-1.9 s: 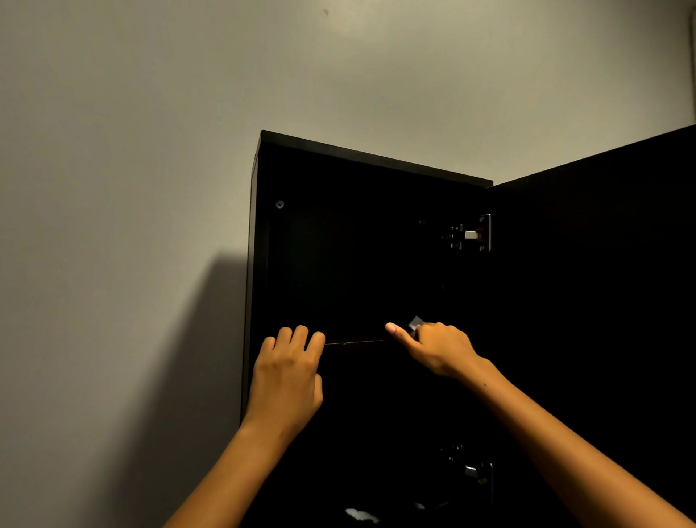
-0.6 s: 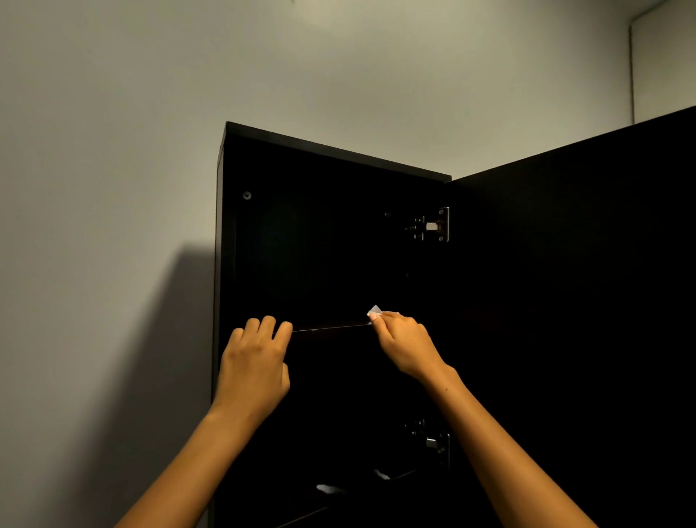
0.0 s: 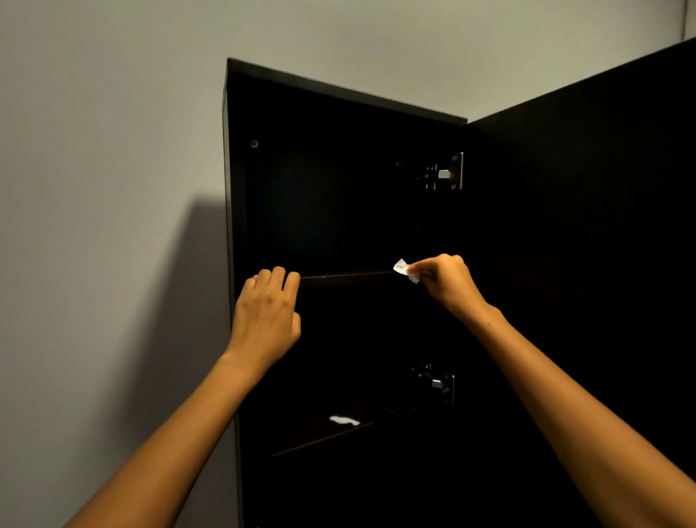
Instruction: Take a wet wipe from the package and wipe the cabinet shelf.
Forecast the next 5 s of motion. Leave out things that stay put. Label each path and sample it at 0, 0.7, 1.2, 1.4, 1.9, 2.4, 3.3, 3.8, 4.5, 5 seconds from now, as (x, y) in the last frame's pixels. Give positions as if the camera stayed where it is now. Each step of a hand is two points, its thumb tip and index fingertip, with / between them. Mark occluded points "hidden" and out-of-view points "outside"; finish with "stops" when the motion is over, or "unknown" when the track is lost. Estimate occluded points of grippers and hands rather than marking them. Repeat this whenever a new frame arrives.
white wet wipe: (406, 270) (270, 435) (278, 441) (270, 426) (289, 431) (276, 424) (318, 422) (302, 425) (343, 419) (356, 411)
left hand: (281, 319)/(287, 287) (263, 496)/(265, 426) (252, 479)/(256, 408) (253, 483)/(257, 408) (265, 486)/(267, 419) (286, 500)/(275, 470) (292, 485)/(283, 443) (291, 469)/(292, 434) (296, 457)/(293, 436) (297, 456)/(296, 439)
right hand: (419, 277)/(410, 269) (270, 467)/(257, 439) (281, 474)/(259, 450) (269, 448)/(246, 438) (295, 456)/(285, 428) (284, 432)/(267, 425) (326, 442)/(317, 417) (305, 445)/(291, 430) (337, 439)/(330, 418) (351, 425)/(347, 406)

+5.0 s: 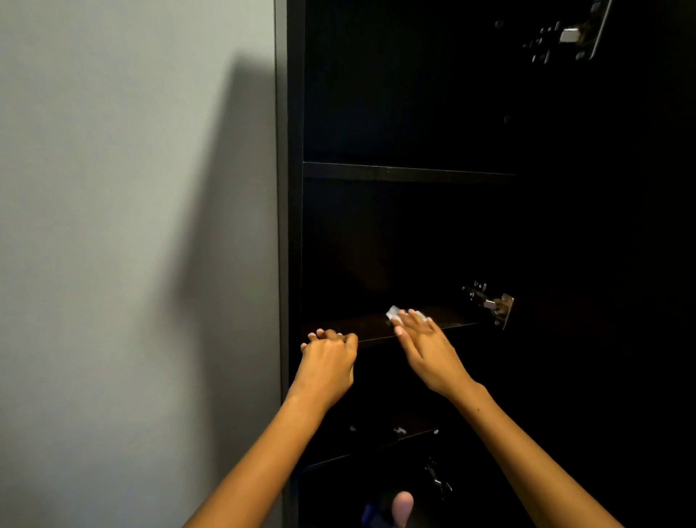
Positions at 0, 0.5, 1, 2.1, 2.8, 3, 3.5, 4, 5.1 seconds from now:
white wet wipe: (403, 316) (400, 303) (384, 308) (448, 296) (349, 320) (373, 326) (359, 329) (427, 321) (348, 354)
left hand: (344, 348)/(342, 333) (343, 348)/(342, 330) (341, 345)/(345, 338) (334, 350)/(342, 338) (334, 363)/(341, 344) (334, 346)/(341, 330) (326, 379)/(334, 354) (323, 378)/(329, 361) (310, 370)/(327, 347)
right hand: (398, 328)/(394, 310) (397, 313)/(395, 300) (383, 323)/(376, 306) (424, 303)/(443, 294) (351, 337)/(341, 313) (377, 349)/(366, 324) (362, 358)/(348, 329) (447, 351)/(424, 322) (360, 383)/(343, 359)

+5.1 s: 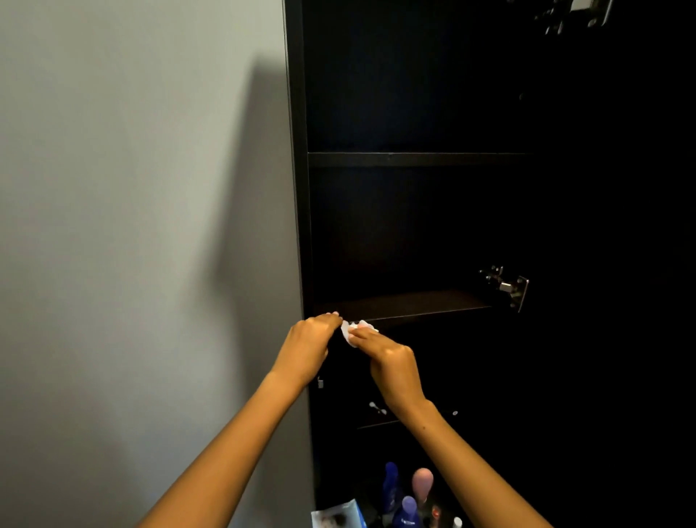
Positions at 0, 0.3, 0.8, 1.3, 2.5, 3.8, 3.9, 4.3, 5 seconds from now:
white wet wipe: (358, 331) (339, 404) (356, 405) hidden hidden (363, 410) (388, 404) (359, 399) (359, 409)
left hand: (324, 345)/(339, 324) (327, 348)/(343, 322) (324, 346)/(343, 315) (342, 357)/(348, 315) stops
right hand: (369, 358)/(353, 336) (341, 415)/(329, 407) (345, 454)/(345, 445) (328, 418)/(323, 407) (334, 422)/(333, 422) (365, 431)/(368, 419) (381, 422)/(386, 417) (333, 414)/(340, 403) (355, 430)/(360, 413)

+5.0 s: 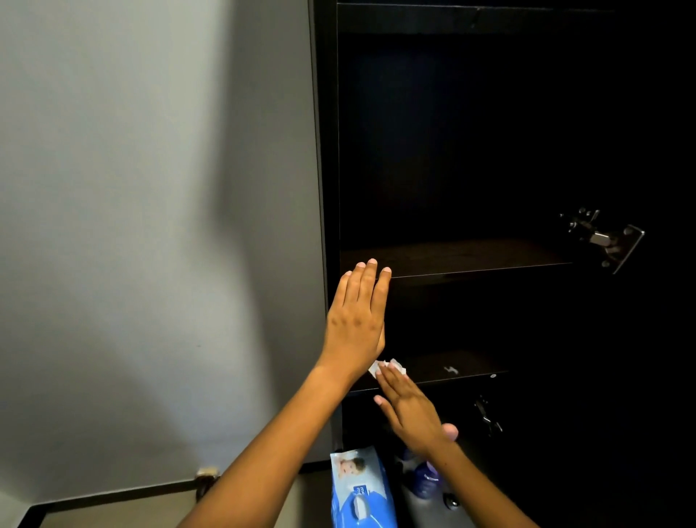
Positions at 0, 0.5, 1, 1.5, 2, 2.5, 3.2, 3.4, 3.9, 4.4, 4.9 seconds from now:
white wet wipe: (386, 368) (400, 355) (447, 355) (445, 363) (467, 346) (442, 346) (469, 341) (485, 334) (499, 355) (427, 359) (436, 374)
right hand: (382, 392)/(386, 371) (375, 377)/(388, 350) (418, 378)/(429, 356) (426, 388)/(433, 360) (442, 368)/(459, 342) (424, 367)/(430, 344) (445, 354)/(459, 334) (457, 350)/(481, 332) (464, 369)/(498, 353) (428, 374)/(429, 366) (450, 400)/(424, 361)

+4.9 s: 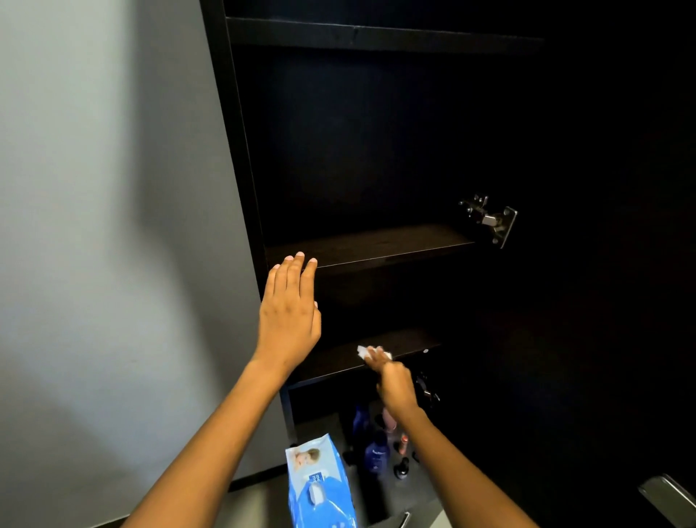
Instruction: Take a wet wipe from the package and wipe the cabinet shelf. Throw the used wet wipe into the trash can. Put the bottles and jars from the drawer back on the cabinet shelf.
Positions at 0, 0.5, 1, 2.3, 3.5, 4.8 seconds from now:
white wet wipe: (373, 354) (363, 431) outside outside outside hidden
left hand: (309, 307)/(307, 264) (345, 413)/(349, 381) outside outside outside (368, 432)/(364, 426)
right hand: (388, 377)/(363, 345) (372, 439)/(367, 426) outside outside outside (422, 430)/(419, 427)

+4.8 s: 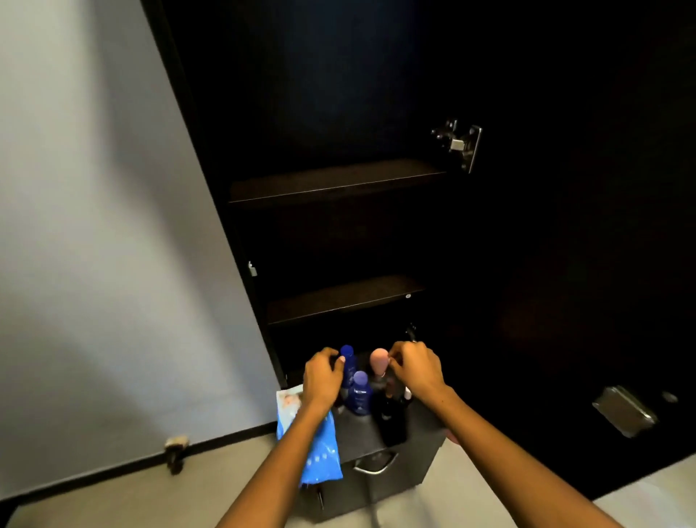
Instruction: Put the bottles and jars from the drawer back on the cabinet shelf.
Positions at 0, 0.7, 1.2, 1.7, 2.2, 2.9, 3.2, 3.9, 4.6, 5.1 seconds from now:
tall blue Nivea lotion bottle: (347, 368) (349, 355) (348, 300) (329, 164) outside outside outside outside outside outside
pink oval bottle: (380, 363) (377, 359) (385, 307) (389, 141) outside outside outside outside outside outside
left hand: (342, 360)/(340, 356) (349, 353)/(356, 335) (349, 300)/(341, 273) (339, 106)/(328, 52) outside outside outside outside outside outside
right hand: (393, 360)/(392, 359) (380, 356)/(379, 353) (398, 307)/(393, 285) (399, 118)/(389, 73) outside outside outside outside outside outside

